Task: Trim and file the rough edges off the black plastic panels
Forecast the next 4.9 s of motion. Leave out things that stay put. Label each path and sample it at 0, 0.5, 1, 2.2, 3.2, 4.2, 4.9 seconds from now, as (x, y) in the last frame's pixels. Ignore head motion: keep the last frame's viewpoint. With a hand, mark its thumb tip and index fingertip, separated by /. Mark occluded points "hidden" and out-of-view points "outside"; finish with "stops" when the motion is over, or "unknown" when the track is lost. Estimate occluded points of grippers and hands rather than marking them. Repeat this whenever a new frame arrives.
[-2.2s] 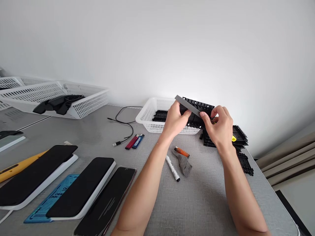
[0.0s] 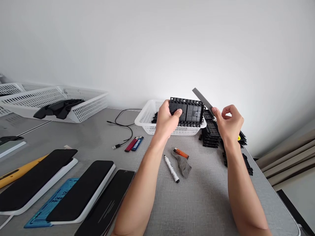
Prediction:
black plastic panel: (186, 112) (187, 113) (190, 113) (191, 115) (191, 119) (190, 119) (188, 117)
flat metal file with black and yellow handle: (215, 113) (219, 113) (219, 111) (221, 114) (203, 117) (206, 117) (207, 116)
left hand: (181, 110)/(179, 104) (182, 110)/(180, 104) (183, 111)/(182, 105) (187, 104)/(187, 102) (190, 111)/(189, 109) (189, 111)/(185, 108) (187, 110)/(184, 108)
right hand: (212, 109)/(222, 117) (215, 107)/(224, 117) (222, 103)/(223, 114) (210, 110)/(209, 112) (202, 113)/(202, 127) (204, 113)/(211, 128) (203, 112)/(208, 128)

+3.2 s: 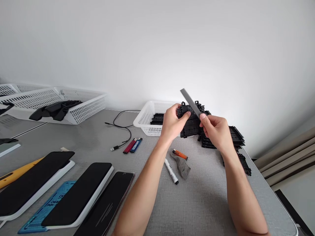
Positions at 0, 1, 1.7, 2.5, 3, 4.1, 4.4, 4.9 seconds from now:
black plastic panel: (190, 120) (190, 120) (187, 119) (188, 117) (194, 112) (188, 104) (190, 104) (193, 103)
flat metal file with black and yellow handle: (202, 119) (205, 118) (206, 117) (214, 115) (211, 118) (217, 113) (209, 117) (203, 122)
left hand: (190, 113)/(188, 110) (188, 112)/(185, 110) (186, 112)/(183, 109) (188, 111)/(184, 108) (191, 104)/(183, 101) (182, 105)/(177, 98) (183, 106)/(179, 96) (185, 112)/(182, 92)
right hand: (201, 115)/(201, 129) (202, 115)/(210, 129) (202, 114)/(207, 129) (214, 108)/(209, 121) (203, 115)/(200, 114) (215, 108)/(215, 122) (206, 113)/(211, 126) (197, 117)/(211, 129)

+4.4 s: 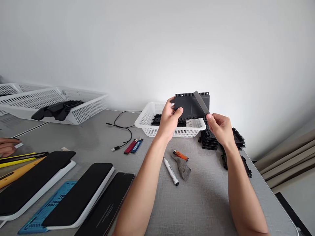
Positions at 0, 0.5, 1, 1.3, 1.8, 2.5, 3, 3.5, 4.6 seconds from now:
black plastic panel: (192, 106) (194, 105) (195, 105) (193, 103) (191, 105) (188, 109) (188, 110) (180, 109) (201, 112)
flat metal file with black and yellow handle: (211, 119) (204, 123) (205, 123) (207, 122) (208, 124) (214, 122) (214, 122) (217, 123) (211, 119)
left hand: (185, 107)/(180, 97) (186, 113)/(183, 93) (188, 113)/(185, 94) (186, 112)/(183, 95) (184, 114)/(182, 96) (184, 106)/(180, 101) (183, 108)/(180, 102) (178, 106)/(173, 100) (202, 125)/(202, 114)
right hand: (207, 115)/(212, 128) (198, 118)/(212, 130) (199, 118)/(213, 130) (201, 119)/(215, 129) (201, 119)/(214, 130) (208, 118)/(222, 130) (208, 119)/(220, 130) (209, 120)/(217, 130) (200, 117)/(200, 122)

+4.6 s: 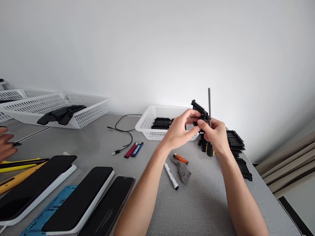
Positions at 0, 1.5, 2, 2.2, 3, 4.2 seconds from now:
black plastic panel: (200, 115) (183, 115) (185, 119) (183, 117) (186, 119) (198, 125)
flat metal file with black and yellow handle: (210, 122) (214, 124) (209, 128) (211, 128) (209, 127) (217, 123)
left hand: (202, 128)/(201, 118) (187, 115)/(171, 106) (184, 118)/(175, 109) (183, 117)/(171, 108) (184, 119)/(174, 110) (189, 122)/(190, 118)
right hand: (199, 121)/(200, 126) (210, 119)/(210, 131) (202, 124)/(209, 136) (204, 125)/(211, 136) (203, 125)/(209, 135) (207, 118)/(209, 122)

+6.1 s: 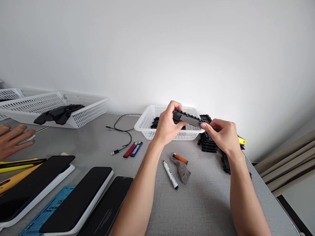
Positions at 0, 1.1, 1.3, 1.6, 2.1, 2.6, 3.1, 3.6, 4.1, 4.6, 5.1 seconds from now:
black plastic panel: (188, 118) (186, 120) (188, 119) (181, 115) (188, 119) (165, 106) (165, 109) (167, 111) (173, 114) (183, 120) (187, 117)
flat metal file with black and yellow handle: (211, 128) (213, 129) (210, 129) (217, 127) (213, 130) (218, 123) (211, 162) (203, 166) (204, 169) (205, 171) (205, 171)
left hand: (188, 121)/(181, 112) (185, 122)/(180, 115) (187, 122)/(182, 116) (180, 117)/(172, 110) (187, 122)/(181, 115) (167, 103)/(152, 103) (162, 102)/(150, 104) (163, 103)/(150, 103) (167, 105)/(156, 105) (184, 111)/(171, 107) (185, 117)/(177, 114)
right hand: (201, 125)/(213, 134) (203, 126)/(217, 134) (200, 126)/(214, 134) (209, 123)/(222, 133) (203, 127)/(217, 135) (213, 122)/(215, 121) (205, 155)/(203, 151) (202, 164)/(201, 162) (202, 167)/(200, 167) (194, 115)/(191, 114) (203, 120)/(201, 106)

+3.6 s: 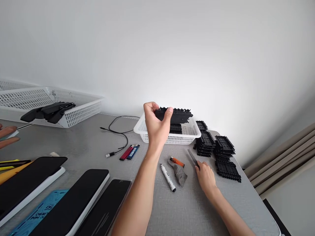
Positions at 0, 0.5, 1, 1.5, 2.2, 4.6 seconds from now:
black plastic panel: (173, 116) (178, 119) (189, 124) (192, 122) (190, 129) (190, 131)
left hand: (171, 109)/(158, 108) (174, 111)/(164, 109) (190, 117)/(179, 113) (190, 122)/(184, 119) (183, 120)/(173, 123) (196, 130)/(172, 90)
right hand: (199, 168)/(197, 166) (198, 171)/(196, 171) (199, 120)/(196, 119) (205, 125)/(203, 113) (195, 125)/(187, 125) (197, 124)/(195, 120)

